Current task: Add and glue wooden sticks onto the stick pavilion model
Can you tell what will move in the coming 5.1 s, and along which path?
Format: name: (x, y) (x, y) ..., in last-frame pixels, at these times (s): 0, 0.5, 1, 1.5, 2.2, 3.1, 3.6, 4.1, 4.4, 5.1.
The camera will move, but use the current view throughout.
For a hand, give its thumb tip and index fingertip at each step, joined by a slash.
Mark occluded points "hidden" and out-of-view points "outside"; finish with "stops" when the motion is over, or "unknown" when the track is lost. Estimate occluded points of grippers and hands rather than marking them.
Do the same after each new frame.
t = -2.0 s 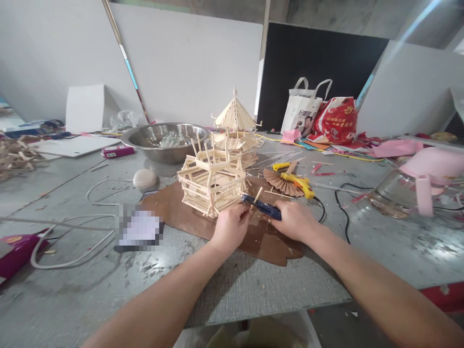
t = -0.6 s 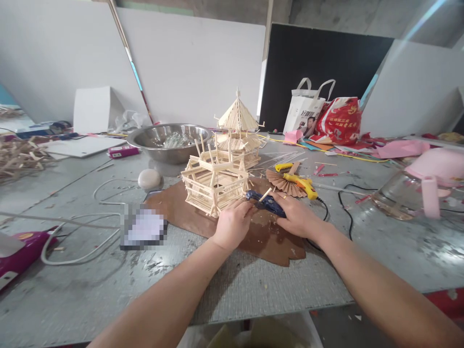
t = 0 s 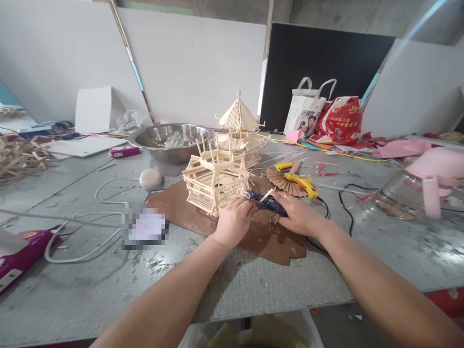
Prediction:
bunch of short wooden sticks: (260, 201) (260, 202) (260, 201) (258, 202) (265, 215) stops
left hand: (254, 206)/(255, 206) (252, 207)/(254, 207) (249, 207)/(252, 205) (255, 208)/(252, 219) (269, 223)/(264, 233) (269, 222)/(261, 235) (271, 221)/(261, 235) (267, 221)/(261, 231) (269, 221)/(261, 232) (271, 218)/(266, 228)
right hand: (282, 216)/(268, 194) (281, 217)/(268, 192) (283, 217)/(267, 193) (280, 209)/(279, 187) (273, 211)/(265, 206) (272, 214)/(273, 213) (271, 214)/(273, 215) (271, 212)/(271, 214) (271, 213)/(270, 214) (271, 209)/(273, 215)

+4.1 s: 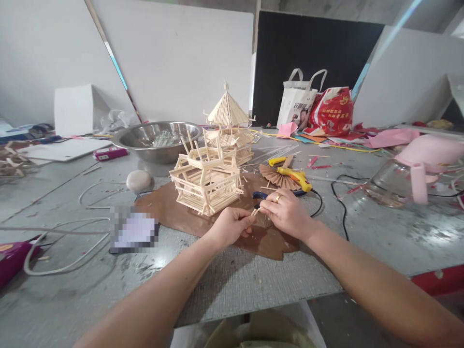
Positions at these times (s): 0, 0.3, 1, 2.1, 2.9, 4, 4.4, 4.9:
blue-handled cutters: (260, 195) (260, 195) (260, 195) (260, 195) (260, 195) (260, 195) (270, 202) (274, 204)
bunch of short wooden sticks: (255, 212) (255, 212) (255, 211) (260, 239) (251, 220) (255, 213) stops
left hand: (259, 218)/(253, 229) (260, 218)/(253, 230) (262, 216)/(258, 226) (267, 243)/(266, 254) (258, 219)/(254, 226) (262, 216)/(259, 223) (258, 212)/(254, 218) (261, 215)/(257, 221)
right hand: (262, 209)/(264, 210) (263, 210)/(262, 211) (262, 206)/(265, 212) (270, 235)/(269, 240) (262, 208)/(256, 211) (261, 214)/(260, 209) (271, 193)/(268, 175) (259, 212)/(251, 208)

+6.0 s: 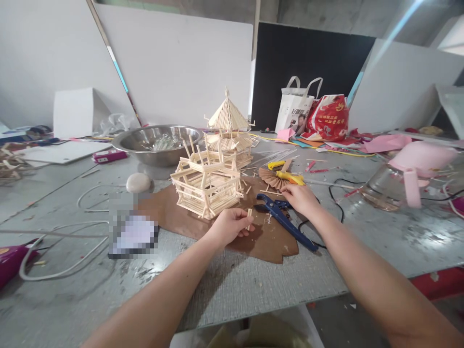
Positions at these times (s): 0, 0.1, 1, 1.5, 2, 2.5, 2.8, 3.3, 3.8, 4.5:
thin wooden stick: (271, 192) (271, 192) (264, 191) (259, 190) (255, 204) (255, 209) (257, 209) (259, 208) (261, 210) (261, 211)
left hand: (257, 218)/(252, 223) (257, 218)/(252, 224) (257, 217)/(252, 223) (255, 212)/(251, 216) (257, 215)/(255, 219) (256, 223)/(254, 227) (256, 225)/(253, 229) (255, 224)/(253, 228) (257, 225)/(254, 229) (259, 226)/(253, 235)
right hand: (284, 192)/(280, 192) (285, 192)/(281, 193) (285, 197)/(286, 198) (268, 204)/(262, 199) (258, 220)/(255, 219) (257, 225)/(257, 229) (257, 226)/(257, 230) (261, 221)/(256, 216) (255, 221)/(253, 220) (255, 222)/(255, 223)

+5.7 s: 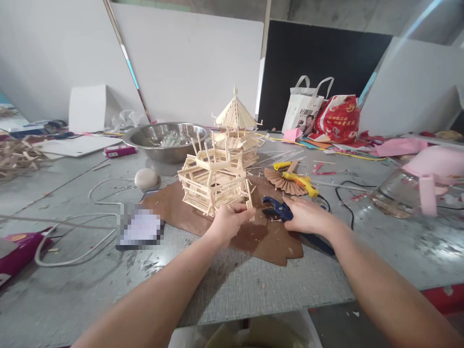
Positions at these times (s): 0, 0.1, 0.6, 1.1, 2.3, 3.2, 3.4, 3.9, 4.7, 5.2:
blue-handled cutters: (281, 209) (282, 205) (297, 174) (283, 183) (266, 201) (263, 204) stops
bunch of short wooden sticks: (249, 207) (250, 207) (260, 220) (264, 224) (244, 196) (244, 203) (244, 203) hidden hidden hidden
thin wooden stick: (249, 194) (249, 194) (262, 204) (265, 206) (252, 190) (257, 192) stops
left hand: (259, 211)/(253, 220) (258, 210)/(253, 219) (268, 226)/(267, 229) (271, 229)/(271, 236) (241, 205)/(242, 213) (243, 206)/(242, 215) (244, 206)/(243, 214) (246, 209)/(246, 215) (245, 211)/(248, 216) (245, 213)/(248, 219)
right hand: (290, 222)/(284, 209) (287, 217)/(282, 203) (308, 176)/(285, 175) (292, 187)/(274, 187) (274, 217)/(269, 191) (275, 217)/(267, 197) (277, 217)/(268, 199) (270, 216)/(269, 204) (272, 217)/(275, 212) (272, 218)/(276, 214)

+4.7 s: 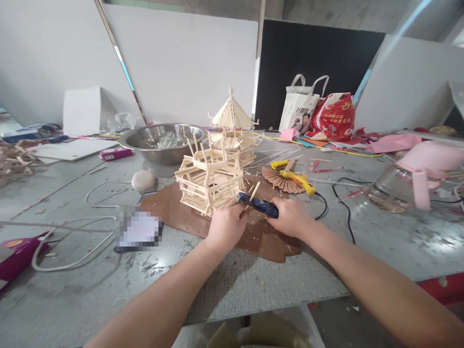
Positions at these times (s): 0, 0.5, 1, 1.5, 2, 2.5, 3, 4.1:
blue-handled cutters: (262, 206) (262, 206) (262, 207) (262, 206) (265, 204) (267, 204) (282, 216) (290, 195)
thin wooden stick: (254, 191) (253, 192) (252, 193) (252, 194) (255, 191) (257, 190) (265, 210) (269, 239)
left hand: (243, 211)/(246, 215) (243, 212)/(246, 218) (243, 213)/(246, 219) (244, 213)/(245, 220) (248, 209)/(248, 216) (254, 206)/(251, 214) (247, 207)/(243, 219) (249, 214)/(245, 223)
right hand: (270, 216)/(272, 211) (270, 216)/(273, 212) (269, 216)/(275, 212) (269, 218)/(274, 212) (271, 214)/(274, 208) (272, 215)/(275, 210) (277, 198)/(290, 227) (289, 184)/(292, 202)

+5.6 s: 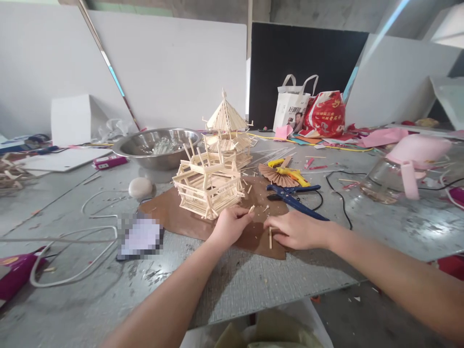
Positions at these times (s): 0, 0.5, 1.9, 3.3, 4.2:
thin wooden stick: (270, 238) (263, 216) hidden hidden hidden
right hand: (277, 236)/(268, 232) (265, 218)/(267, 220) (264, 211)/(259, 210) (257, 215)/(248, 212) (257, 216)/(250, 215)

